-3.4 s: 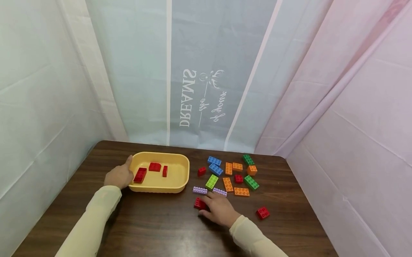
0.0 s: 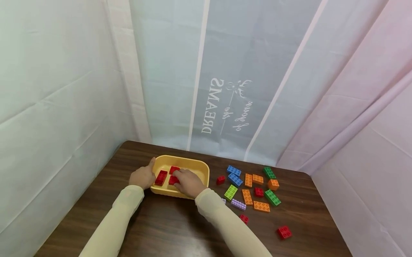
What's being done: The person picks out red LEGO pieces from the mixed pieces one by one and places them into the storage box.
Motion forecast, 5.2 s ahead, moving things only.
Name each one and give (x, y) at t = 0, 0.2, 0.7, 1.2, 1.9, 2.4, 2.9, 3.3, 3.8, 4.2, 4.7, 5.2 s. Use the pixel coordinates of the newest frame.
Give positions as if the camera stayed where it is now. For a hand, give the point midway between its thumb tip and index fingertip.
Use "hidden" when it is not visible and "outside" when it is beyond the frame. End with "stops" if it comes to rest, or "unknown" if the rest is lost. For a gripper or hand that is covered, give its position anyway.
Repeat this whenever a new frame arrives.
red wide LEGO brick: (285, 232) (285, 232) (285, 232) (285, 232) (285, 232) (285, 232) (285, 232) (285, 231) (285, 233) (283, 231) (269, 214) (244, 197)
right hand: (175, 183) (174, 185) (173, 184) (173, 184) (191, 173) (239, 186) (287, 224) (289, 237) (286, 239) (283, 236) (268, 217) (242, 200)

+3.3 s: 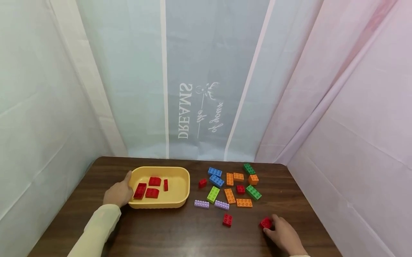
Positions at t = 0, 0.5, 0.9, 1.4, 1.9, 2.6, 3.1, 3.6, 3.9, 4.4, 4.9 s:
red wide LEGO brick: (267, 224) (266, 226) (265, 225) (249, 210) (222, 197) (188, 189) (170, 191) (161, 195) (158, 196) (154, 197) (154, 197)
right hand: (271, 229) (269, 231) (266, 229) (249, 213) (222, 200) (187, 191) (169, 195) (161, 199) (158, 200) (154, 203) (154, 203)

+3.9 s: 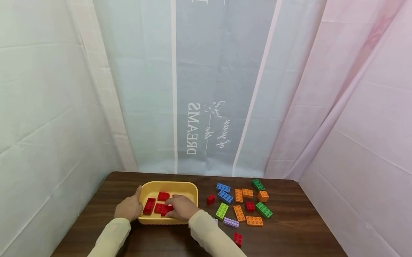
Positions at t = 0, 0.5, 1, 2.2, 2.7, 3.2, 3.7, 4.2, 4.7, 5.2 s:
small narrow red LEGO brick: (211, 199) (211, 199) (211, 199) (211, 199) (211, 199) (211, 199) (211, 198) (212, 191) (204, 185) (193, 189)
right hand: (166, 214) (163, 217) (163, 217) (171, 210) (187, 198) (208, 193) (211, 201) (212, 194) (203, 185) (193, 191)

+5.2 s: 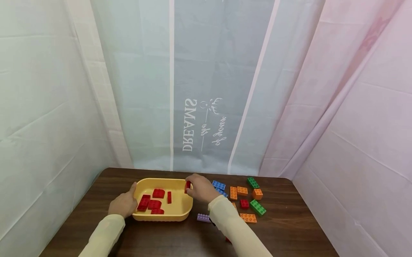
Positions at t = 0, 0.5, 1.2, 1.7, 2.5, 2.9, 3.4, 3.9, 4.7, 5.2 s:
small narrow red LEGO brick: (188, 186) (177, 193) (169, 204) (169, 207) stops
red square LEGO brick: (245, 203) (245, 203) (245, 203) (245, 203) (245, 203) (245, 203) (245, 203) (245, 203) (245, 203) (238, 195)
right hand: (188, 188) (176, 197) (168, 208) (168, 211) (167, 207) (177, 196) (205, 192) (236, 197) (246, 207) (239, 198)

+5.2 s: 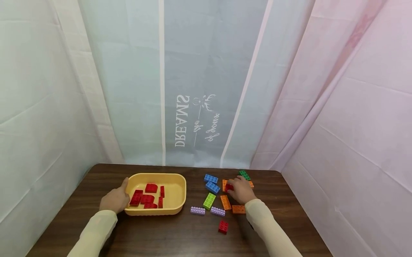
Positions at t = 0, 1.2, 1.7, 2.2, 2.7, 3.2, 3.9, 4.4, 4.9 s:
red square LEGO brick: (229, 187) (189, 184) (176, 189) (171, 188) stops
right hand: (231, 190) (189, 185) (176, 191) (172, 191) (171, 192) (173, 188) (192, 185) (209, 196) (221, 214)

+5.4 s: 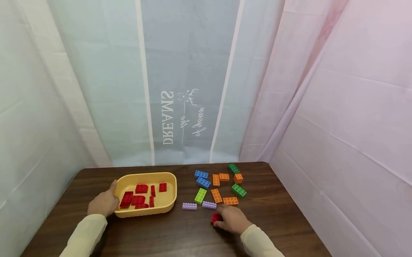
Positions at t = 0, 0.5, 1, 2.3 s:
red studded LEGO brick: (216, 218) (210, 214) (205, 204) (162, 194)
right hand: (218, 223) (213, 218) (205, 206) (163, 198)

